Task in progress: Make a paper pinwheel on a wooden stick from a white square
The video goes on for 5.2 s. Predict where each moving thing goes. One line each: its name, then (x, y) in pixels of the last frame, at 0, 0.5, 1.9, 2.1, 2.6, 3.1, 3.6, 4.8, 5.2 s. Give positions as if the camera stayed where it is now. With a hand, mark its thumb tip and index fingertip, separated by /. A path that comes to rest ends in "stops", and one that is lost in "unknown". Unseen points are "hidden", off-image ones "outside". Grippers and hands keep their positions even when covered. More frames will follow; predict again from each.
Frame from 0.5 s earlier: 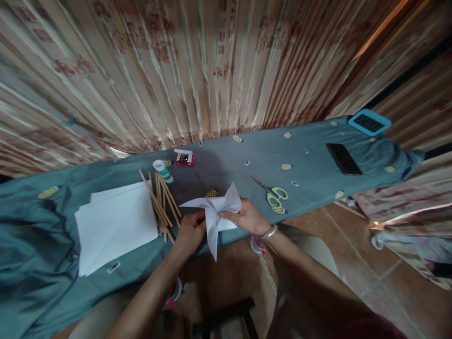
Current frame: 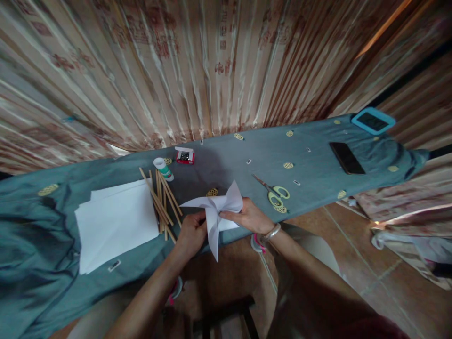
white paper pinwheel on a wooden stick: (217, 212) (218, 212) (219, 216) (220, 217) (220, 217) (221, 216) (221, 214) (216, 217) (219, 221)
left hand: (214, 220)/(217, 230) (212, 222)/(219, 225) (213, 222)/(222, 225) (214, 223)/(221, 227) (215, 223)/(221, 229) (215, 225)/(218, 233) (216, 223)/(221, 228) (207, 228)/(208, 240) (209, 234)/(211, 247)
right hand: (220, 214)/(222, 218) (220, 215)/(224, 219) (221, 215)/(229, 221) (222, 215)/(228, 221) (224, 215)/(229, 220) (223, 215)/(229, 221) (222, 215)/(234, 222) (219, 219)/(230, 221) (222, 224)/(236, 226)

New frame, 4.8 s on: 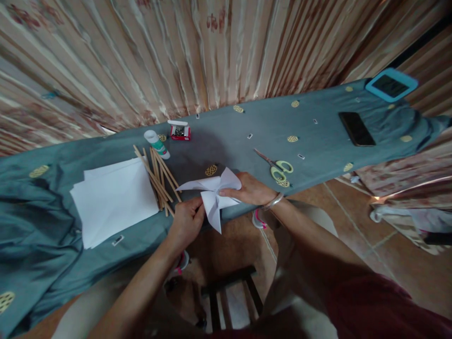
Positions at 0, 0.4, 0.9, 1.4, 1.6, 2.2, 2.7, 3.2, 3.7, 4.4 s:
white paper pinwheel on a wooden stick: (215, 192) (219, 196) (219, 194) (217, 183) (222, 175) (225, 168) (225, 168) (227, 167) (224, 158) (214, 139)
left hand: (206, 203)/(208, 215) (208, 209)/(211, 221) (210, 208)/(214, 220) (210, 198)/(210, 211) (212, 198)/(212, 203) (212, 197)/(209, 195) (212, 197)/(210, 198) (213, 197)/(210, 196) (213, 190)/(210, 189) (210, 179)/(207, 175)
right hand: (219, 194)/(230, 196) (221, 198)/(236, 200) (222, 197)/(236, 200) (222, 186)/(228, 189) (226, 180)/(229, 182) (231, 173)/(230, 175) (231, 173)/(229, 175) (232, 166)/(229, 166) (259, 134)/(253, 124) (257, 142)/(274, 109)

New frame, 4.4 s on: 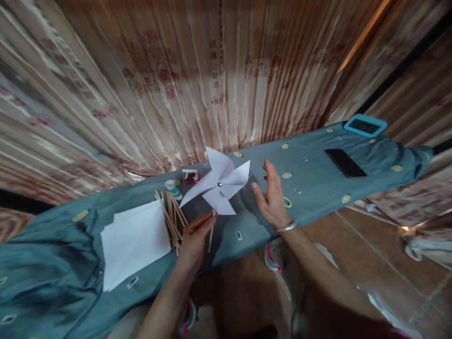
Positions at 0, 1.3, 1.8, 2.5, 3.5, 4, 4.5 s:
white paper pinwheel on a wooden stick: (220, 185) (219, 184) (225, 185) (225, 186) (219, 181) (213, 180) (213, 172)
right hand: (254, 185)/(263, 161) (262, 191)/(256, 175) (251, 204)/(235, 191) (255, 199)/(244, 179) (257, 192)/(249, 174) (224, 242)/(219, 246) (218, 239)/(220, 245)

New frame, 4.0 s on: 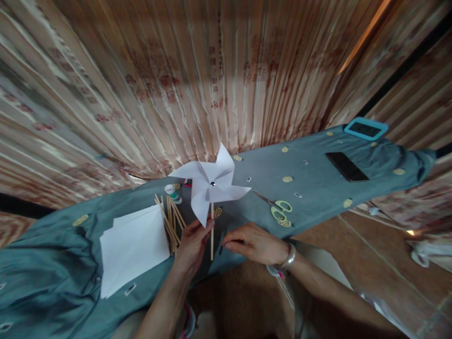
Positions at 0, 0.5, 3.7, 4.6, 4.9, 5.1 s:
white paper pinwheel on a wooden stick: (213, 185) (213, 176) (301, 146) stops
left hand: (217, 222)/(212, 216) (220, 217)/(217, 212) (226, 235)/(228, 229) (165, 263)/(161, 244) (164, 264)/(162, 246) (160, 262)/(161, 250)
right hand: (224, 248)/(219, 252) (218, 245)/(220, 251) (303, 168)/(309, 171) (199, 232)/(194, 224) stops

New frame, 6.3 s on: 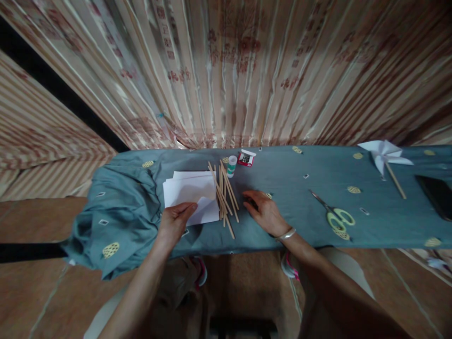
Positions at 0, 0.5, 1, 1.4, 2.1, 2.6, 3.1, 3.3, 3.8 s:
white square sheet of paper: (191, 196) (191, 195) (189, 194) (229, 199) (290, 200) (290, 207) (290, 215) (289, 211) (308, 210)
left hand: (199, 206)/(200, 207) (197, 204)/(196, 204) (193, 200)/(190, 197) (238, 217)/(243, 216) (274, 214)/(275, 214) (296, 237)/(291, 236) (273, 232)/(279, 226) (272, 228)/(277, 226) (266, 213)/(265, 188)
right hand: (246, 202)/(241, 196) (245, 202)/(240, 196) (244, 203)/(239, 195) (251, 210)/(242, 202) (309, 215)/(305, 214) (299, 231)/(289, 225) (302, 235)/(291, 222) (307, 228)/(299, 214) (325, 229)/(319, 224)

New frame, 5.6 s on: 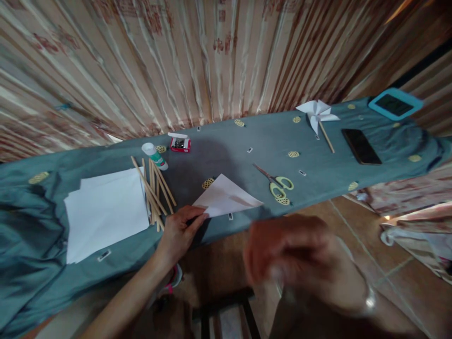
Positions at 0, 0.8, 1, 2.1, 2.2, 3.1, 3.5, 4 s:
left hand: (206, 214)/(209, 215) (205, 215)/(210, 216) (204, 211)/(207, 213) (225, 236)/(226, 211) (225, 236)/(225, 211) (221, 234)/(221, 208) stops
right hand: (252, 256)/(244, 254) (234, 206)/(235, 205) (237, 205)/(236, 200) (238, 191)/(237, 182) (238, 192)/(236, 183) (224, 205)/(224, 206) (229, 205)/(227, 209) (258, 204)/(256, 207)

